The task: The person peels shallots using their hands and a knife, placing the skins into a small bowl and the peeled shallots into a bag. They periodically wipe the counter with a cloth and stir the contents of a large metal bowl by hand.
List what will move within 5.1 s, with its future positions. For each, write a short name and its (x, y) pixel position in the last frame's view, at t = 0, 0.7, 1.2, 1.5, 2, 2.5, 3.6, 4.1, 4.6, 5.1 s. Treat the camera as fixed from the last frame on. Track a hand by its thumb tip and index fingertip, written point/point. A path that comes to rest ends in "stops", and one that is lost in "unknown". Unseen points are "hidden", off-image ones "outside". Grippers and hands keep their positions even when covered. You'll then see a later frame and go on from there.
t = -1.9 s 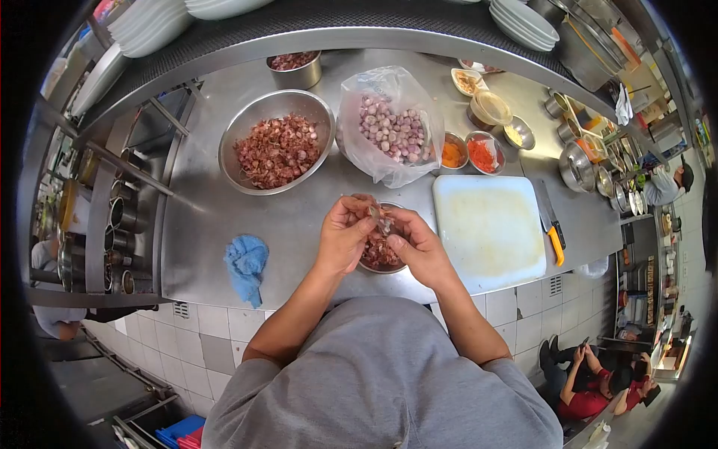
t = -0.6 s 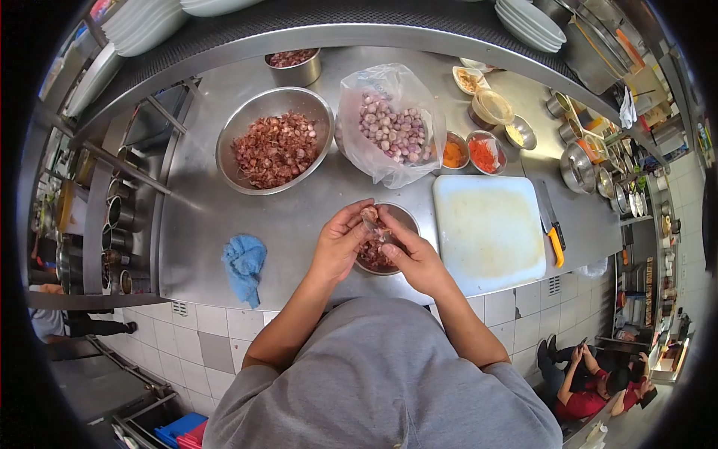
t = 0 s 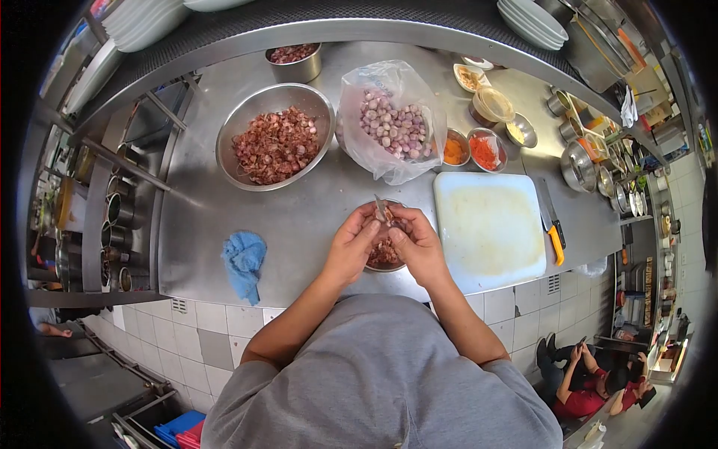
small paring knife with wooden handle: (388, 220) (394, 225) (379, 240) (381, 238) (384, 246) (390, 238) (385, 240) (386, 239) (389, 238) (393, 238)
small purple shallot: (379, 217) (366, 215) (365, 225) (366, 227) (367, 233) (366, 223) (369, 217) (372, 225) stops
left hand: (378, 223)/(383, 203) (365, 220)/(368, 207) (372, 235)/(360, 218) (373, 238)/(361, 222) (376, 244)/(362, 226) (370, 230)/(363, 217) (366, 222)/(366, 210) (371, 232)/(366, 221) (372, 230)/(369, 216) (374, 231)/(374, 216)
right hand: (392, 231)/(393, 211) (398, 230)/(392, 213) (386, 253)/(378, 223) (387, 249)/(381, 221) (388, 260)/(379, 233) (395, 250)/(391, 227) (389, 249)/(397, 209) (389, 252)/(384, 225) (393, 247)/(390, 221) (396, 242)/(387, 221)

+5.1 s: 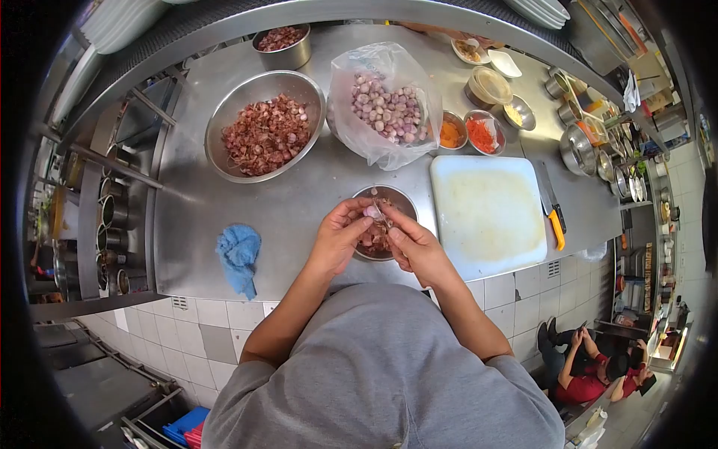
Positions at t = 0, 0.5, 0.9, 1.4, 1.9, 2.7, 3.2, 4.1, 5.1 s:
right hand: (392, 231)/(382, 208) (392, 232)/(389, 207) (386, 240)/(379, 211) (389, 240)/(381, 215) (393, 233)/(394, 199) (387, 240)/(389, 203) (390, 240)/(380, 219) (399, 227)/(392, 205) (391, 237)/(380, 219)

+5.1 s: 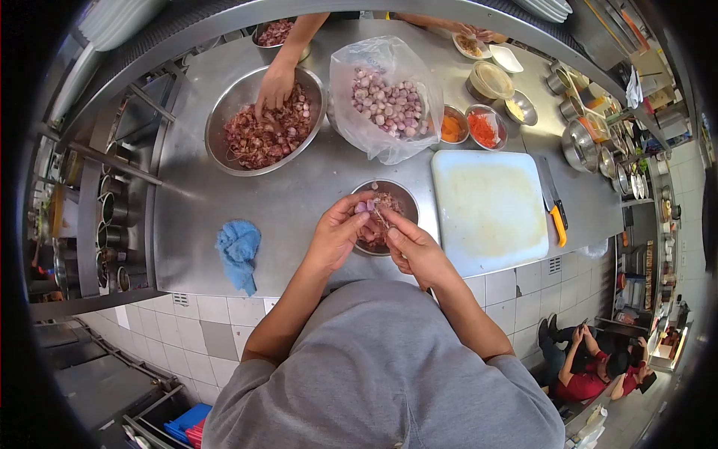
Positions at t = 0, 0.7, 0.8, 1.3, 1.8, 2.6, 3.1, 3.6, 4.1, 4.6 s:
small paring knife with wooden handle: (388, 227) (412, 223) (420, 220) (403, 219) (409, 225) (386, 212) (378, 220) (384, 220) (388, 215) (388, 205)
small purple shallot: hidden hidden hidden hidden hidden (321, 164) (364, 192) (371, 198) (377, 203) (377, 202)
left hand: (365, 215)/(370, 195) (376, 97)/(367, 78) (373, 121)/(365, 107) (365, 216)/(366, 198) (285, 146)/(281, 143) (311, 167)/(318, 153) (354, 195)/(364, 181) (364, 203)/(371, 187) (373, 210)/(373, 195) (375, 202)/(379, 186)
right hand: (392, 232)/(380, 213) (413, 214)/(402, 203) (414, 221)/(401, 208) (395, 224)/(384, 211) (399, 230)/(389, 215) (388, 224)/(378, 202) (383, 232)/(385, 191) (387, 231)/(383, 197) (389, 228)/(384, 200) (389, 216)/(387, 197)

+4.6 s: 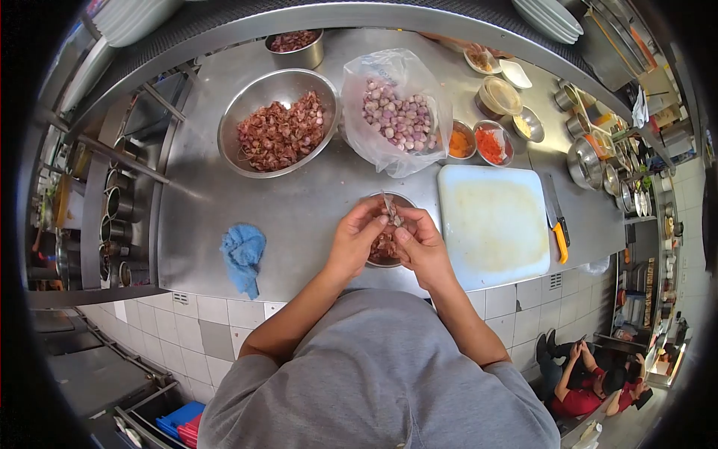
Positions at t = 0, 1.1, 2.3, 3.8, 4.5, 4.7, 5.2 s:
left hand: (382, 216)/(387, 200) (375, 215)/(373, 200) (380, 229)/(371, 216) (375, 221)/(373, 203) stops

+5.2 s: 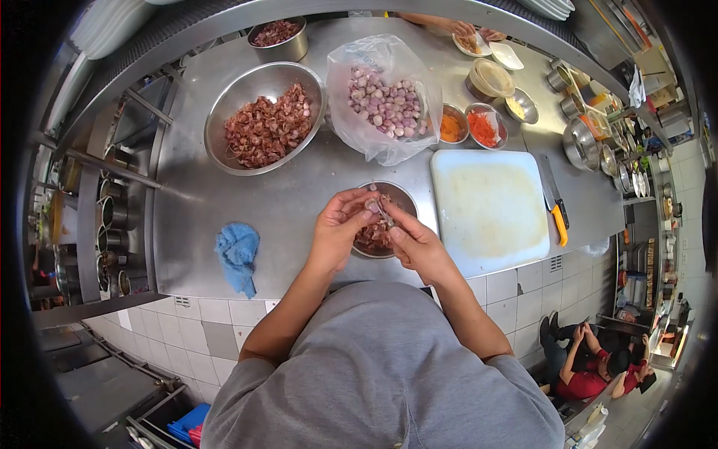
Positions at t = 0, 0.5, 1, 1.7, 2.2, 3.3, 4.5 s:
small paring knife with wooden handle: (389, 222) (390, 222) (387, 225) (383, 224) (387, 223) (409, 220) (414, 222)
small purple shallot: (372, 207) (370, 209) (368, 205) (370, 202) (372, 206) (361, 80) hidden
left hand: (369, 213)/(367, 193) (367, 212)/(370, 196) (361, 209)/(365, 196) (363, 207)/(368, 196) (365, 209)/(366, 202) (361, 84)/(353, 74) (285, 121)/(289, 114)
right hand: (392, 235)/(384, 208) (393, 230)/(386, 206) (390, 235)/(393, 199) (387, 236)/(383, 205) (390, 231)/(382, 204) (408, 222)/(404, 200) (412, 222)/(407, 205)

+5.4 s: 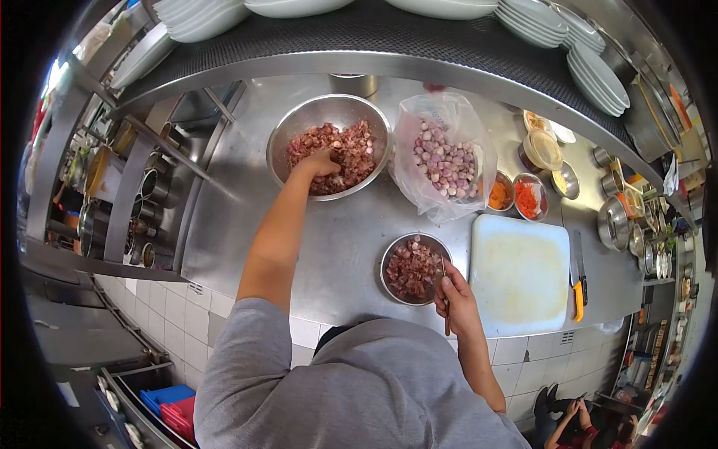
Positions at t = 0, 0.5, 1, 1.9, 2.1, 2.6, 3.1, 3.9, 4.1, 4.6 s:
small paring knife with wooden handle: (444, 277) (441, 277) (433, 262) (435, 278) (436, 273) (438, 265) (430, 265) (430, 274) (436, 277) (436, 276)
reddish shallot with papery skin: hidden (310, 153) (408, 225) (433, 258) (439, 265) (431, 264) (425, 264) stops
left hand: (336, 169)/(336, 156) (313, 144)/(319, 133) (405, 233)/(409, 213) (422, 262)/(429, 247) (429, 269)/(432, 253) (430, 273)/(430, 253) (421, 271)/(423, 258) (418, 280)/(419, 266) (414, 274)/(421, 263) (418, 275)/(422, 256)
right hand: (444, 279)/(440, 262) (441, 281)/(438, 263) (434, 277)/(436, 246) (437, 288)/(442, 254) (436, 283)/(441, 256) (435, 272)/(435, 259) (432, 270)/(432, 263) (430, 277)/(430, 275) (439, 271)/(435, 276) (442, 268)/(435, 274)

